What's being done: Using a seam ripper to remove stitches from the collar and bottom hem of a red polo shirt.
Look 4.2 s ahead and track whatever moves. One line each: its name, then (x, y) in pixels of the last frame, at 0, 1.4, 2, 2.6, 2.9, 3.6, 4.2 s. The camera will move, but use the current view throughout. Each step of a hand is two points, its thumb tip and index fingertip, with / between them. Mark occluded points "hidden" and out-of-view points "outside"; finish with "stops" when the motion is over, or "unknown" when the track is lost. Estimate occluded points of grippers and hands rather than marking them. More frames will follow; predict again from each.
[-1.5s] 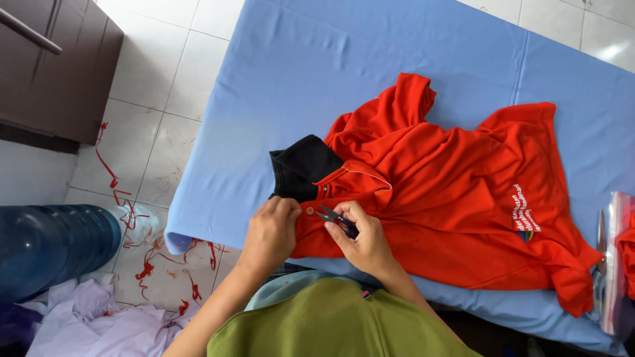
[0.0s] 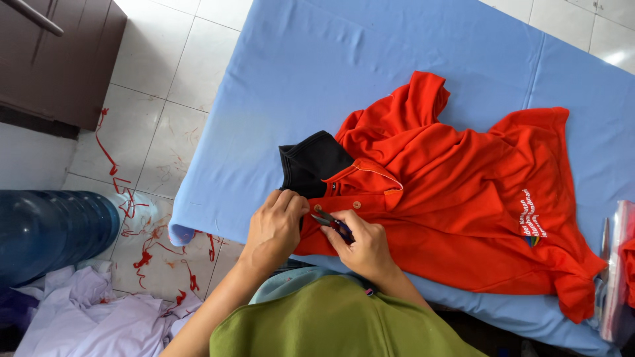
small dark thread snips: (333, 224) (324, 219) (337, 237) (336, 224) (323, 220) (333, 230) (321, 215)
left hand: (307, 210)/(303, 216) (306, 211)/(301, 215) (312, 221)/(310, 214) (307, 211)/(303, 216) (306, 212)/(301, 216) (289, 198)/(292, 204) (300, 205)/(301, 206)
right hand: (326, 232)/(333, 222) (320, 228)/(328, 224) (327, 247)/(331, 235) (331, 235)/(335, 225) (319, 228)/(327, 223) (325, 241)/(329, 229) (315, 229)/(326, 221)

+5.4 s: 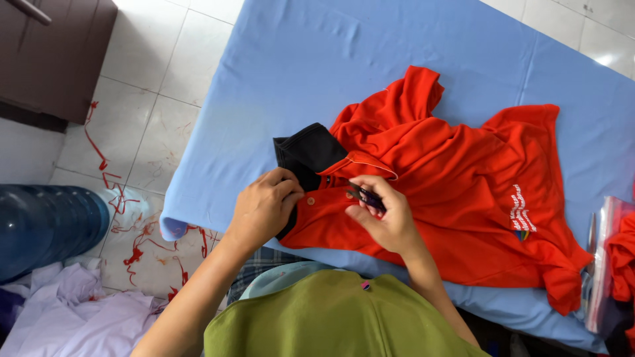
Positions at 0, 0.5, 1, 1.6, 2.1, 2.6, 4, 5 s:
small dark thread snips: (366, 196) (340, 207) (355, 248) (340, 249) (336, 251) (396, 241) (446, 223) (433, 224)
left hand: (302, 198)/(299, 199) (295, 193)/(298, 205) (309, 239)/(309, 245) (298, 249)/(310, 253) (301, 247)/(311, 255) (173, 233)/(201, 240) (306, 224)/(302, 230) (392, 212)/(386, 198)
right hand: (347, 215)/(354, 188) (342, 200)/(340, 203) (341, 255)/(344, 246) (334, 264)/(343, 249) (331, 261)/(342, 255) (383, 255)/(383, 244) (421, 202)/(431, 197) (407, 219)/(408, 210)

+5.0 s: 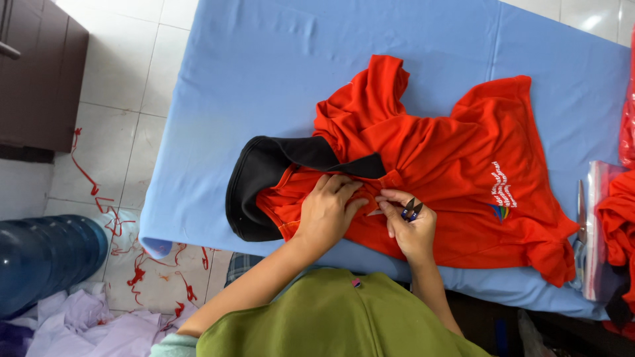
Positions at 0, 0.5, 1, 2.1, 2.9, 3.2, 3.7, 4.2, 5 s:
small dark thread snips: (411, 210) (409, 212) (410, 213) (371, 199) (390, 199) (389, 200) (383, 205) (342, 223) (342, 220)
left hand: (366, 203)/(359, 189) (354, 189)/(354, 194) (352, 193)/(356, 203) (359, 189)/(358, 192) (331, 207)/(332, 205) (344, 221)/(342, 215) (336, 214)/(335, 218) (331, 216)/(330, 219) (328, 221)/(326, 224)
right hand: (384, 208)/(385, 199) (376, 214)/(384, 201) (378, 212)/(385, 204) (367, 211)/(378, 210) (384, 205)/(384, 208) (381, 203)/(382, 209) (374, 212)/(381, 212) (339, 235)/(349, 231) (341, 229)/(347, 231)

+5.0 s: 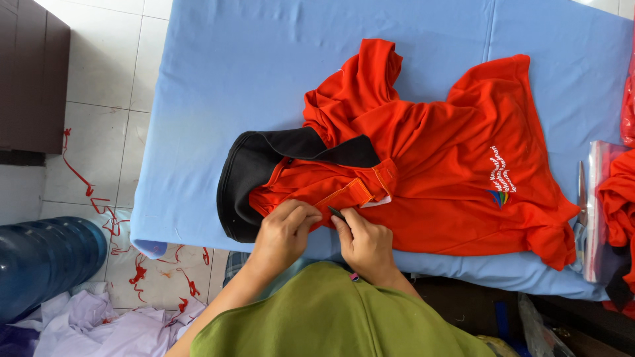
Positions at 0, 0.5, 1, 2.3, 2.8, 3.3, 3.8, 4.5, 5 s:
small dark thread snips: (336, 214) (345, 213) (332, 222) (298, 233) (309, 231) (305, 235) (304, 234) (295, 240) (319, 230)
left hand: (321, 217)/(320, 220) (309, 225)/(308, 230) (313, 228)/(308, 234) (283, 230)/(284, 238) (273, 246)/(285, 239) (269, 230)/(274, 241) (283, 233)/(280, 242) (281, 230)/(281, 239) (290, 220)/(285, 216)
right hand: (335, 224)/(342, 225) (341, 221)/(346, 224) (329, 232)/(339, 226) (299, 243)/(309, 244) (308, 243)/(316, 235) (305, 244)/(313, 240) (305, 245)/(313, 238) (297, 250)/(304, 247) (314, 238)/(315, 243)

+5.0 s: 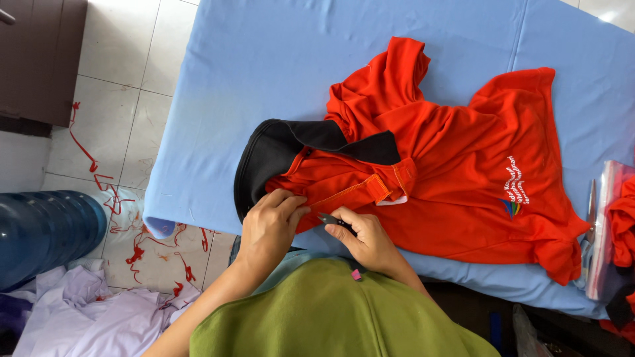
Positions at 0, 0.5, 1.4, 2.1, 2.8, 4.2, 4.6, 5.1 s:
red polo shirt with black collar: (422, 167) (423, 167) (421, 166) (429, 166) (429, 166) (433, 166) stops
small dark thread snips: (335, 222) (340, 220) (419, 205) (415, 202) (382, 192) (416, 201) (421, 213) (418, 211)
left hand: (308, 210)/(302, 206) (267, 215)/(269, 213) (220, 228)/(222, 224) (376, 180)/(371, 185) (374, 181)/(372, 185) (261, 205)/(257, 197) (405, 200)/(408, 200) (393, 196)/(395, 196)
right hand: (330, 230)/(330, 235) (332, 228)/(334, 235) (399, 203)/(394, 200) (393, 198)/(391, 200) (376, 203)/(387, 202) (395, 199)/(395, 202) (403, 211)/(404, 215) (407, 213)/(409, 215)

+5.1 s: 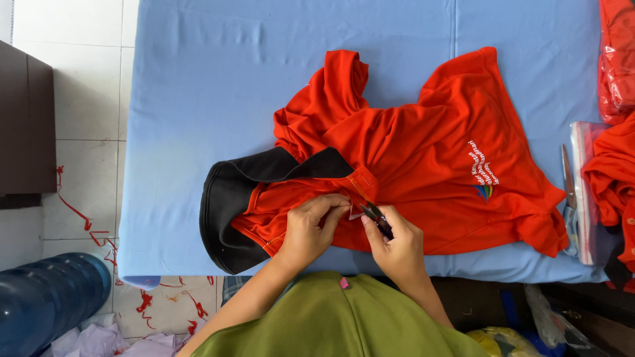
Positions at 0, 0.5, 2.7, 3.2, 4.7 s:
red polo shirt with black collar: (383, 172) (383, 172) (355, 223) (328, 102) (311, 108)
small dark thread snips: (377, 218) (359, 213) (400, 141) outside (395, 178)
right hand: (367, 223)/(370, 224) (358, 222)/(364, 223) (374, 152)/(376, 141) outside (385, 172)/(368, 189)

